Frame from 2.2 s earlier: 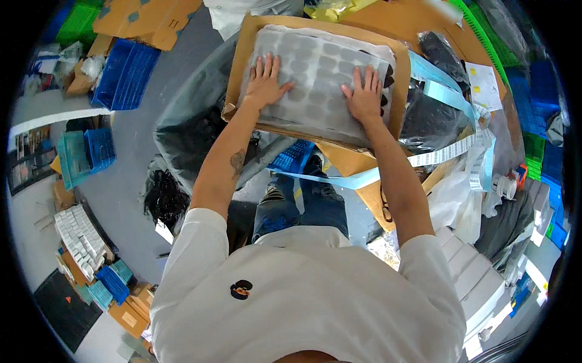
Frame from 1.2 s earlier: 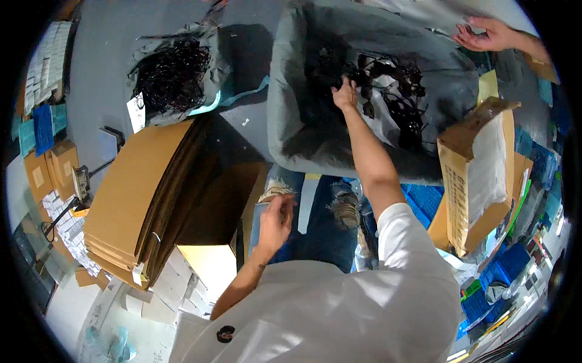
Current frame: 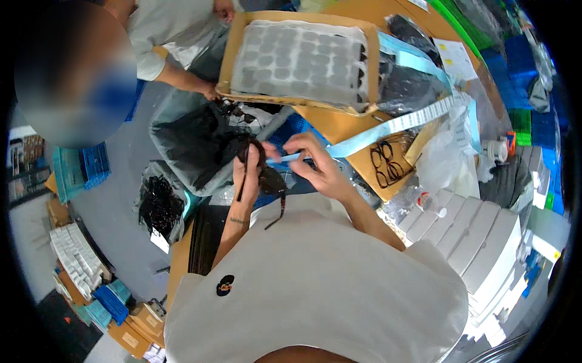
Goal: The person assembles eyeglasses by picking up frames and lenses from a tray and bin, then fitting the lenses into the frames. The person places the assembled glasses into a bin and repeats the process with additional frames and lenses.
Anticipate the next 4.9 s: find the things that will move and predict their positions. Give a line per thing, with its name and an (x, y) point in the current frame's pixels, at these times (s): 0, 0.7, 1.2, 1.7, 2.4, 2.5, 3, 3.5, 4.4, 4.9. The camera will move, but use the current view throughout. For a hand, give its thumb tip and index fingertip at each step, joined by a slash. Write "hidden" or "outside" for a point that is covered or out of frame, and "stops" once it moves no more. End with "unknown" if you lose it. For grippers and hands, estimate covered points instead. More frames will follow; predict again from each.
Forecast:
tortoiseshell glasses frame: (261, 170) (273, 93) (215, 132) (247, 141) (305, 91) (300, 94) (259, 95) (301, 94) (402, 152) (394, 154)
dark sunglass lens: (271, 181) (297, 105) (270, 29) (259, 30) stops
dark sunglass lens: (252, 152) (250, 84) (205, 126) hidden hidden hidden hidden hidden (347, 44) (347, 44)
left hand: (252, 145)/(269, 149) (261, 83)/(280, 79) (200, 122)/(213, 117) (241, 148)/(243, 149) (293, 107)/(290, 97) (298, 109)/(298, 100) (247, 90)/(270, 94) (306, 106)/(299, 103) (214, 153)/(212, 149) (245, 146)/(242, 142)
right hand: (293, 164)/(289, 149) (305, 114)/(293, 91) (264, 32)/(268, 31) (256, 59)/(257, 54) (301, 110)/(298, 105) (294, 112)/(289, 104) (344, 47)/(346, 34) (351, 50)/(345, 37) (404, 142)/(405, 140) (285, 200)/(284, 196)

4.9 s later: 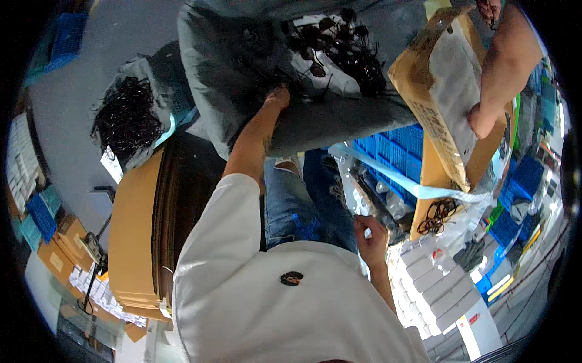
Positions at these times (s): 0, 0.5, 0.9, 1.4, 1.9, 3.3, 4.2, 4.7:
tortoiseshell glasses frame: hidden hidden (408, 161) (454, 171) (456, 134) (471, 175) (475, 171) (459, 223)
dark sunglass lens: hidden hidden (422, 198) (464, 185) (491, 174) (440, 60) stops
dark sunglass lens: hidden hidden (405, 131) (448, 154) (453, 106) (450, 194) (471, 131) (471, 131)
left hand: (285, 97)/(282, 88) (296, 138)/(297, 138) (438, 260)/(430, 230) (465, 193)/(457, 183) (464, 124)/(469, 121) (471, 186)/(474, 173) (473, 188)/(465, 187) (458, 230)/(472, 226)
right hand: (359, 223)/(359, 218) (369, 190)/(369, 182) (393, 180)/(391, 163) (440, 188)/(446, 168) (471, 166)/(473, 143) (467, 184)/(470, 175) (477, 158)/(480, 149) (452, 230)/(455, 225)

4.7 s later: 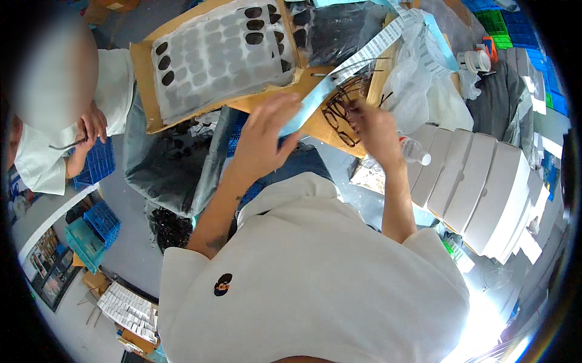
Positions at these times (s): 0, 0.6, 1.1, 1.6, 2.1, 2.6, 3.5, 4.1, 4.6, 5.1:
tortoiseshell glasses frame: hidden (209, 141) (195, 140) (209, 197) (209, 137) (174, 165) (186, 174) (219, 139) (224, 134) (187, 155)
dark sunglass lens: hidden hidden hidden hidden hidden (207, 114) (174, 90) stops
dark sunglass lens: hidden hidden hidden hidden (198, 136) hidden hidden (233, 143) (232, 140) (258, 70)
left hand: (295, 132)/(298, 111) (208, 145)/(201, 140) (187, 154)/(188, 151) (185, 200)/(176, 199) (210, 153)/(214, 134) (153, 173)/(161, 161) (184, 174)/(182, 176) (200, 147)/(218, 131) (221, 137)/(225, 126) (169, 157)/(181, 154)
right hand: (352, 117)/(357, 106) (342, 130)/(344, 121) (277, 167)/(274, 164) (200, 195)/(191, 191) (219, 157)/(207, 146) (200, 124)/(194, 110) (180, 148)/(172, 135) (229, 145)/(221, 138) (229, 141)/(223, 130) (261, 74)/(261, 69)

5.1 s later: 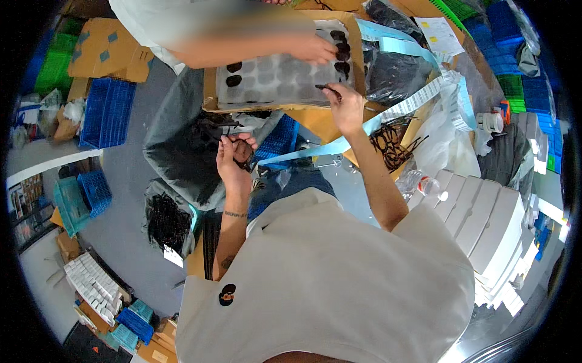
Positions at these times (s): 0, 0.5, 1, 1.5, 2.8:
tortoiseshell glasses frame: (236, 144) (235, 154) (238, 153) (328, 171) (353, 141)
dark sunglass lens: (326, 88) (330, 65) (340, 76) stops
left hand: (222, 138)/(236, 140) (227, 152)/(239, 154) (230, 149)/(242, 152) (314, 181)/(329, 163) (230, 152)/(229, 151)
right hand: (327, 92)/(328, 88) (335, 72)/(336, 73) (344, 89)/(345, 86) (329, 190)/(324, 171) (308, 189)/(304, 183)

